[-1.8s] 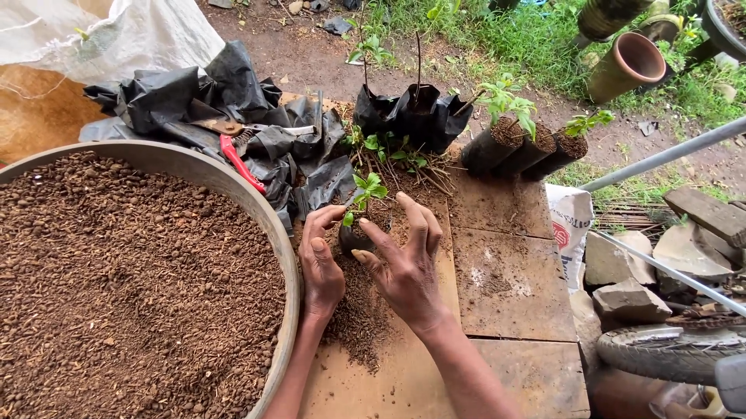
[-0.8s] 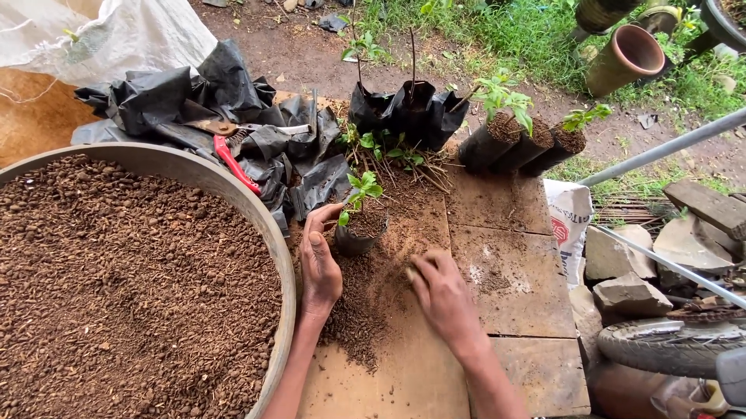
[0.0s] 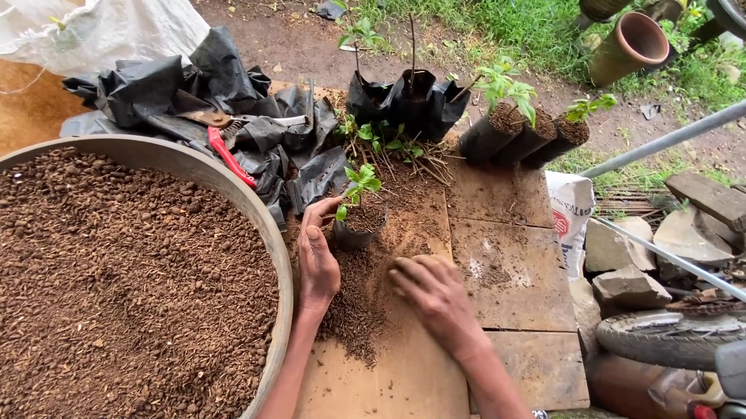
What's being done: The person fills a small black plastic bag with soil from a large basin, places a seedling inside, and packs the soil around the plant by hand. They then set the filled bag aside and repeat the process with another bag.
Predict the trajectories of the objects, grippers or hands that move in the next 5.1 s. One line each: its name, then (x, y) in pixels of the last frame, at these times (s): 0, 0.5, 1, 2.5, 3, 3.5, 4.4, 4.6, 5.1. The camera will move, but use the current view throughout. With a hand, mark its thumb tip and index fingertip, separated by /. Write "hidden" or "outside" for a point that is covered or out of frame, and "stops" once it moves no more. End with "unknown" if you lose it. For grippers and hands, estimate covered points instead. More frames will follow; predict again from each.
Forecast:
left hand: (309, 231)/(339, 200) (311, 231)/(339, 200) (313, 232)/(340, 200) (325, 227)/(344, 190) (325, 227)/(343, 189) (391, 253)/(338, 186) (383, 243)/(346, 186) stops
right hand: (397, 291)/(390, 271) (395, 333)/(392, 278) (393, 310)/(387, 263) (408, 282)/(399, 248) (408, 274)/(400, 238) (378, 240)/(377, 228) (404, 244)/(400, 228) (409, 251)/(406, 221) (417, 243)/(410, 226)

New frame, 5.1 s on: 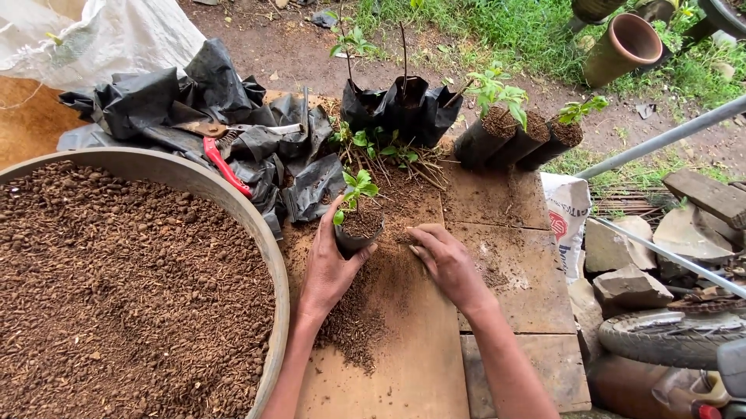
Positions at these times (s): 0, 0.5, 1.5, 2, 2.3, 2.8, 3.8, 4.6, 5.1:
right hand: (413, 247)/(405, 230) (427, 255)/(406, 248) (380, 205)/(370, 185) (383, 231)/(356, 190) (387, 229)/(358, 191) (407, 244)/(400, 224) (416, 273)/(399, 252) (381, 222)/(387, 211) (355, 265)/(363, 214)

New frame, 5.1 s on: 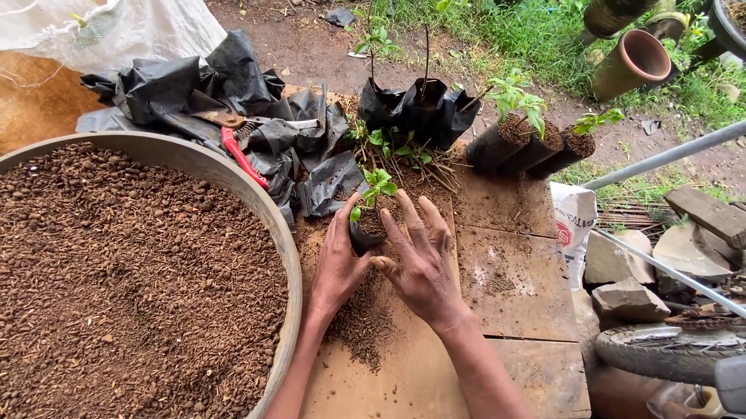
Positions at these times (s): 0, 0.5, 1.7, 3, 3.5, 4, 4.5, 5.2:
small black bag with soil and seedling: (369, 227) (368, 229) (389, 223) (570, 186) stops
empty flat black plastic bag: (330, 183) (330, 183) (330, 183) (330, 183) (330, 183) (330, 183) (318, 194) (355, 254)
left hand: (383, 249)/(355, 189) (382, 249)/(354, 190) (373, 256)/(369, 190) (389, 248)/(388, 215) (393, 251)/(396, 220) (435, 292)/(414, 269) (436, 316)/(400, 295) (397, 336)/(392, 332)
right hand: (371, 262)/(380, 212) (376, 264)/(374, 218) (361, 250)/(393, 209) (550, 193)/(594, 187) (542, 195)/(581, 188) (435, 206)/(433, 198) (311, 172)/(318, 156) (380, 249)/(375, 235)

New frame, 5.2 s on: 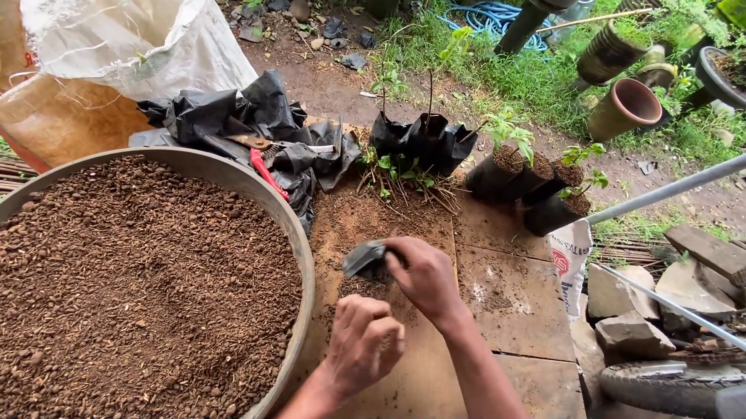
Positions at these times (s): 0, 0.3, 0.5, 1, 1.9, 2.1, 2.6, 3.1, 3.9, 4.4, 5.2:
empty flat black plastic bag: (365, 257) (403, 251) (417, 252) (443, 241) (443, 241) (443, 241) (443, 241) (443, 241) (459, 233) (448, 226) (447, 237)
left hand: (401, 329)/(396, 324) (369, 300)/(352, 273) (369, 297)/(350, 260) (360, 229)/(351, 211) (340, 293)/(333, 251) (340, 303)/(342, 261) (350, 367)/(346, 310) (371, 297)/(364, 264) (394, 280)/(396, 266) (376, 283)/(381, 271) (378, 284)/(383, 275)
right hand: (387, 255)/(383, 242) (419, 263)/(425, 247) (433, 268)/(438, 257) (466, 247)/(468, 238) (374, 270)/(364, 244) (357, 287)/(337, 275) (343, 306)/(334, 292) (381, 299)/(372, 275) (457, 266)/(459, 259) (426, 251)/(432, 236) (414, 209)/(427, 203)

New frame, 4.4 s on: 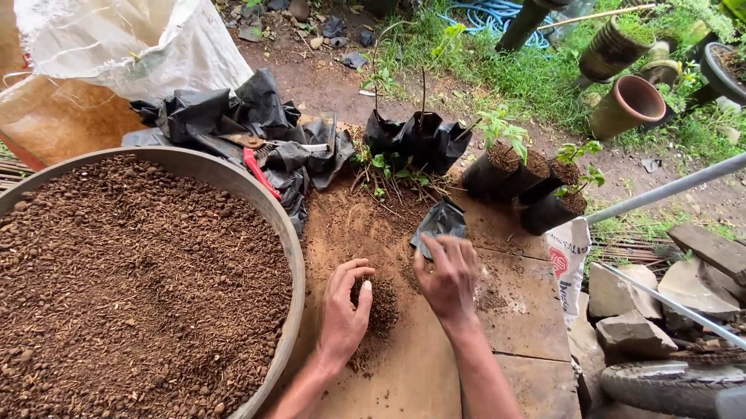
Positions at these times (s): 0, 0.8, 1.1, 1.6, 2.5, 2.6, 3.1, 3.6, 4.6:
left hand: (368, 283)/(373, 271) (370, 285)/(375, 275) (377, 316)/(385, 304) (154, 340)/(157, 297) (135, 178)/(132, 167) (162, 189)/(159, 181) (96, 200)/(100, 176) (128, 185)/(145, 181) (365, 290)/(368, 282)
right hand: (419, 251)/(425, 236) (408, 209)/(421, 202) (432, 251)/(448, 231) (267, 301)/(263, 260) (178, 212)/(196, 187) (175, 201)/(193, 182) (148, 187)/(166, 181) (149, 172)/(151, 189) (375, 267)/(359, 269)

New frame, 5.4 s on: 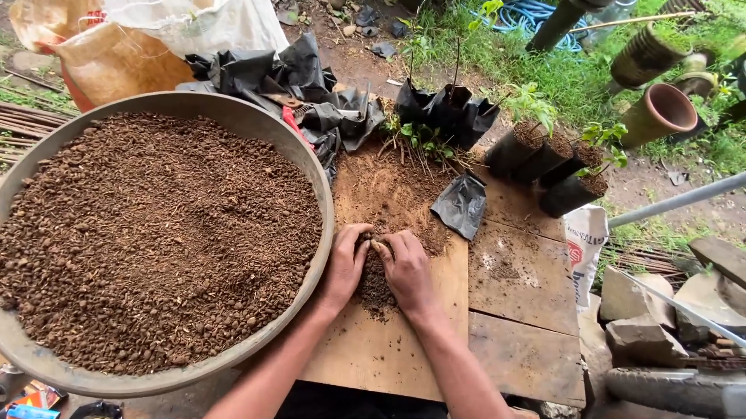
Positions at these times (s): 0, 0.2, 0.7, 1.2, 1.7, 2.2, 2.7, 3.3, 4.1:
left hand: (369, 243)/(374, 228) (370, 242)/(372, 233) (362, 236)/(371, 230) (363, 238)/(373, 228) (363, 240)/(369, 223) (379, 236)/(378, 218) (366, 220)/(370, 213) (365, 219)/(370, 204) (378, 226)/(374, 215)
right hand: (377, 246)/(381, 242) (393, 232)/(390, 235) (377, 252)/(377, 233) (392, 245)/(387, 236) (391, 231)/(391, 223) (399, 223)/(397, 211) (397, 238)/(398, 233) (398, 229)/(399, 223) (397, 234)/(400, 231)

